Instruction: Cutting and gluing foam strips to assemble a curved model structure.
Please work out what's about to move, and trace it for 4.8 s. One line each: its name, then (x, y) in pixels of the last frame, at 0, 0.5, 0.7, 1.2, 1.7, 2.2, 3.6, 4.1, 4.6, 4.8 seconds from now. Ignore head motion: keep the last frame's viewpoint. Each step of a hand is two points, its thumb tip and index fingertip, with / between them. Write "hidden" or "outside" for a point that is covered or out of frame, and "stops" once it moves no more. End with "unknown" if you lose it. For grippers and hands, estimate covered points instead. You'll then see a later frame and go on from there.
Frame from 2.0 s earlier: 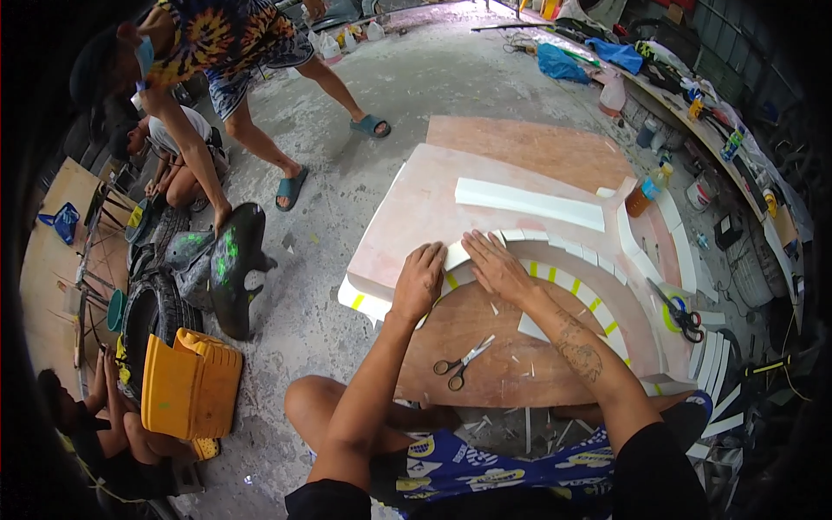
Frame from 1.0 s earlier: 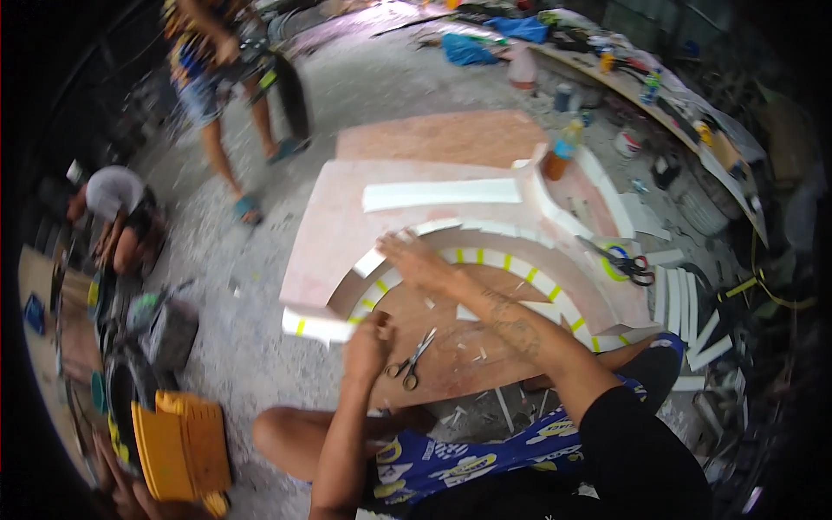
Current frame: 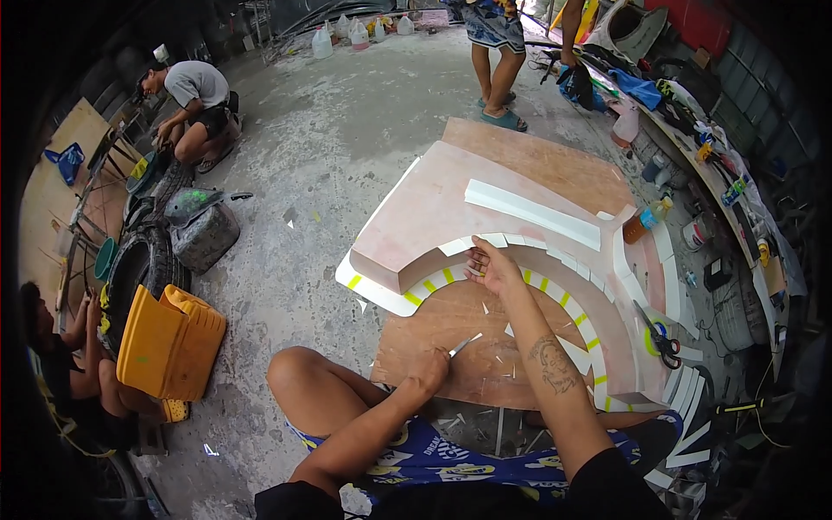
small black and yellow handled scissors: (454, 351) (464, 311) (476, 308) (482, 269) stops
left hand: (438, 361)/(440, 356) (476, 328)/(466, 326) (493, 318)/(479, 323) (500, 273)/(491, 294) (498, 266)/(493, 288) stops

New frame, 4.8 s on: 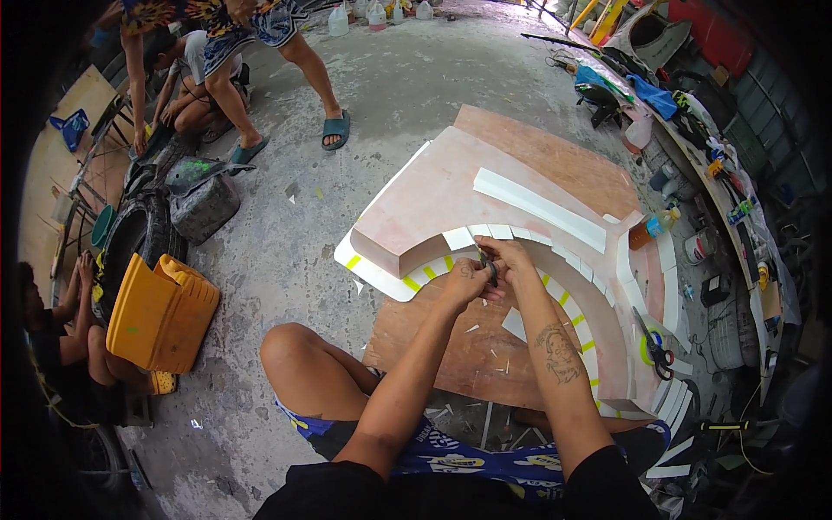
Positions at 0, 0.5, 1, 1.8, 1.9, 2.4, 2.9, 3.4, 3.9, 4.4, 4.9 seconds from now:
small black and yellow handled scissors: (486, 261) (486, 261) (487, 262) (469, 349) (468, 349) (467, 350) (457, 352) (458, 352) (465, 347) (468, 344) (411, 313)
white foam strip: (516, 325) (516, 325) (516, 325) (516, 325) (516, 325) (516, 325) (544, 339) stops
left hand: (500, 261)/(497, 277) (499, 264)/(499, 274) (502, 263)/(502, 272) (463, 368)/(456, 348) (462, 368)/(457, 350) (463, 363)/(455, 355) (458, 336)/(453, 335) (449, 363)/(441, 347) (444, 354)/(439, 340) (458, 357)/(456, 341) (417, 323)/(412, 307)
right hand: (477, 236)/(483, 241) (478, 238)/(482, 241) (479, 238)/(483, 241) (473, 237)/(473, 242) (473, 239)/(474, 242) (473, 238)/(474, 243) (531, 338)/(540, 321) (520, 340)/(533, 326) (494, 318)/(484, 316) (479, 323)/(470, 323) (474, 314)/(476, 299)

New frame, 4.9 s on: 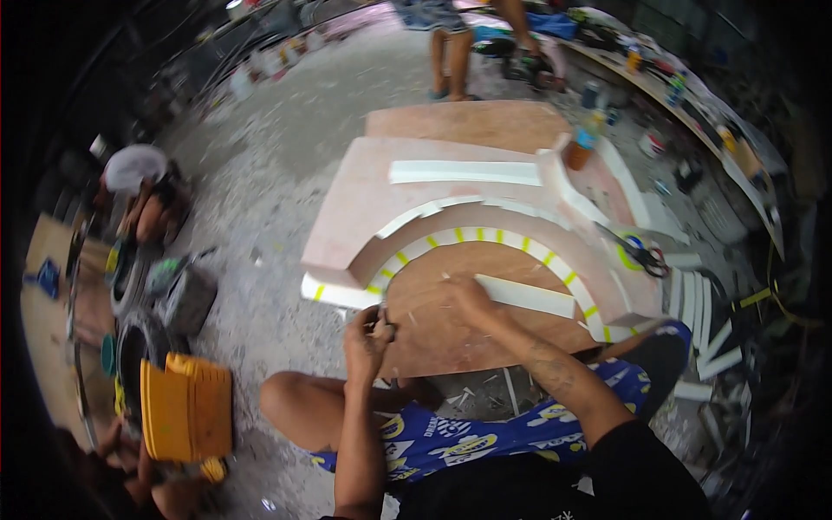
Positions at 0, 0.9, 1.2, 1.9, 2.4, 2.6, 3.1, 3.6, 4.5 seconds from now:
small black and yellow handled scissors: (382, 320) (453, 333) (464, 337) stops
white foam strip: (524, 296) (513, 295) (504, 316) (495, 320) (495, 320) (494, 320) (496, 322) (497, 322) (514, 310)
left hand: (393, 327)/(384, 314) (453, 352)/(447, 331) (469, 357)/(463, 338) (465, 357)/(459, 337) (469, 356)/(459, 339) (466, 358)/(458, 342) (464, 359)/(459, 343) (465, 356)/(461, 344) (472, 351)/(466, 345)
right hand: (450, 298)/(446, 284) (496, 282)/(500, 272) (493, 301)/(489, 290) (485, 305)/(484, 287) (485, 305)/(483, 287) (484, 305)/(483, 286) (483, 307)/(480, 282) (481, 309)/(476, 283) (481, 286)/(479, 277)

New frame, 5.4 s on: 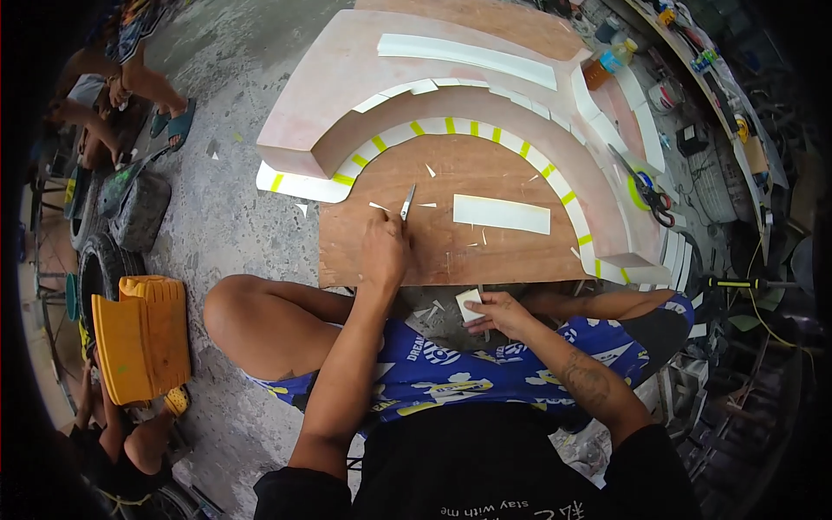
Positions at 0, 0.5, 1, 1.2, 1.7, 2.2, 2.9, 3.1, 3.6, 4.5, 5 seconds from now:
small black and yellow handled scissors: (403, 214) (391, 233) stops
small white foam square: (469, 304) (466, 296) (471, 290) (470, 291) (471, 289) (467, 287) (468, 282) (468, 275) (437, 185) (366, 139) (369, 136)
left hand: (406, 242)/(401, 237) (460, 290)/(463, 282) (460, 292)/(467, 283) (460, 292)/(467, 282) (458, 295)/(464, 285) (456, 292)/(463, 281) (458, 289)/(459, 282) (457, 279)/(461, 273) (422, 178)/(420, 177) (360, 140)/(358, 133) (362, 140)/(364, 139)
right hand: (466, 303)/(461, 304) (468, 293)/(458, 291) (467, 294)/(458, 292) (467, 295)/(458, 292) (476, 295)/(480, 285) (474, 290)/(477, 285) (475, 289)/(480, 283) (476, 281)/(480, 277) (443, 171)/(443, 165) (374, 134)/(375, 133) (377, 130)/(375, 127)

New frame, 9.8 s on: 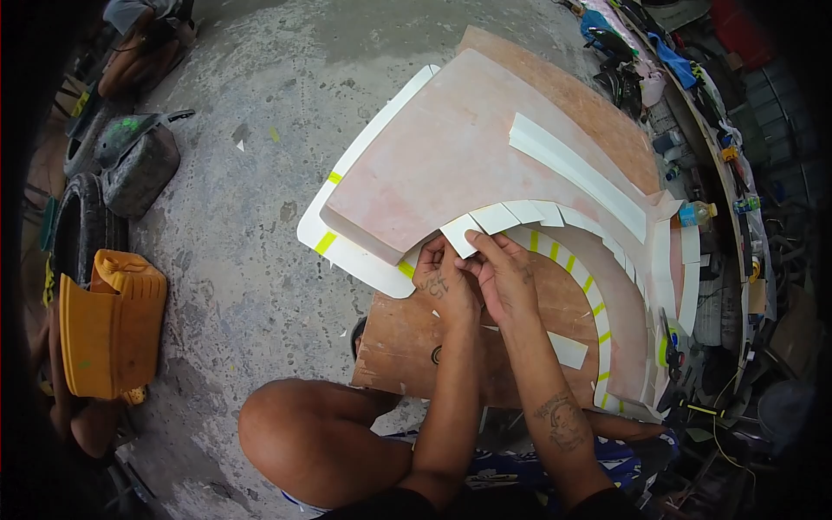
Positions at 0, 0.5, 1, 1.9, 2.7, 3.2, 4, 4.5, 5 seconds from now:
small white foam square: (463, 235) (454, 233) (445, 235) (451, 232) (452, 222) (452, 223) (451, 223) (462, 224) (454, 228)
left hand: (444, 235)/(449, 241) (384, 206)/(404, 230) (369, 173)/(336, 151) (378, 181)/(350, 162) (376, 173)/(352, 164) (373, 178)/(351, 164) (374, 180)/(351, 165) (443, 211)/(453, 188) (435, 216)/(433, 183)
right hand: (476, 233)/(473, 226) (449, 220)/(449, 219) (434, 217)/(435, 219) (443, 220)/(443, 216) (445, 220)/(442, 212) (445, 226)/(442, 211) (460, 219)/(456, 206) (504, 223)/(470, 219) (451, 214)/(455, 208)

